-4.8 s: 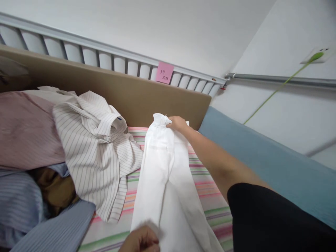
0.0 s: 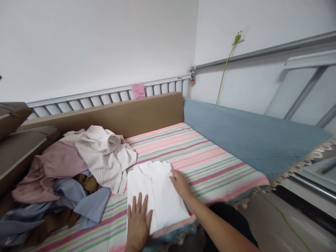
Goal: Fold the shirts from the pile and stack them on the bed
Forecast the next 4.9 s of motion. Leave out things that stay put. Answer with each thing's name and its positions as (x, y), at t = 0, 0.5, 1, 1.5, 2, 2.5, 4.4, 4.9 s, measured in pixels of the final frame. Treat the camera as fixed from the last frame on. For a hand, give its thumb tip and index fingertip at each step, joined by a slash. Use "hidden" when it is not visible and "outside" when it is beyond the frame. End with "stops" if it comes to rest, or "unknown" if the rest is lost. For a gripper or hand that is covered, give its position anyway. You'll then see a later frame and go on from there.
left hand: (148, 211)/(148, 196) (147, 210)/(148, 196) (147, 211)/(147, 196) (165, 204)/(165, 190) (166, 205)/(165, 191) (179, 228)/(177, 205) (130, 177)/(130, 180) (129, 179)/(130, 180)
right hand: (171, 177)/(169, 171) (167, 164)/(167, 164) (168, 165)/(166, 162) (185, 212)/(182, 205) (188, 212)/(184, 204) (167, 168)/(166, 163) (152, 218)/(145, 203) (152, 218)/(145, 203)

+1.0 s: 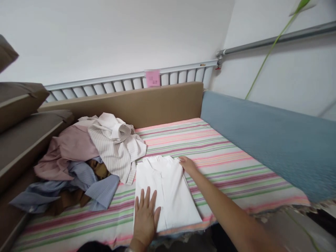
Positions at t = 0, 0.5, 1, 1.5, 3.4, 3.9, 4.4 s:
left hand: (155, 206)/(156, 191) (175, 204)/(175, 189) (175, 205)/(176, 190) (188, 232)/(188, 208) (139, 169)/(139, 172) (138, 170)/(138, 171) (142, 208)/(138, 212)
right hand: (180, 163)/(178, 159) (196, 216)/(192, 207) (200, 217)/(195, 207) (179, 166)/(178, 160) (159, 215)/(153, 198) (159, 215)/(153, 198) (191, 194)/(191, 188)

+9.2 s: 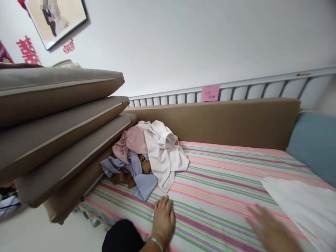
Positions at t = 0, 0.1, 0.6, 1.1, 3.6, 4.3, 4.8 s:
white pinstriped shirt: (164, 153) (164, 153) (164, 153) (164, 153) hidden (156, 203) (157, 200)
left hand: (170, 209)/(173, 201) (170, 209)/(173, 201) (170, 211)/(173, 202) (146, 186)/(148, 177) unknown
right hand: (253, 225)/(244, 213) (229, 229)/(224, 216) (223, 229)/(221, 214) (223, 230)/(223, 215) (229, 227)/(222, 215) (210, 214)/(209, 201) (203, 213)/(197, 209)

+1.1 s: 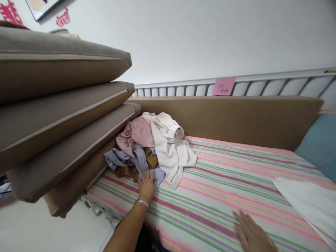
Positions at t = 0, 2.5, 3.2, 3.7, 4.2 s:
white pinstriped shirt: (171, 147) hidden (163, 197) (167, 197) (181, 212)
right hand: (236, 228)/(234, 213) (245, 227)/(236, 214) (224, 213)/(222, 200) (223, 215)/(214, 209) (248, 233)/(235, 218)

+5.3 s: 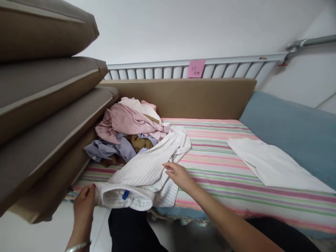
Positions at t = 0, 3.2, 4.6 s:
white pinstriped shirt: (147, 172) (242, 12) (187, 169)
left hand: (95, 184)/(96, 185) outside (149, 176)/(151, 172)

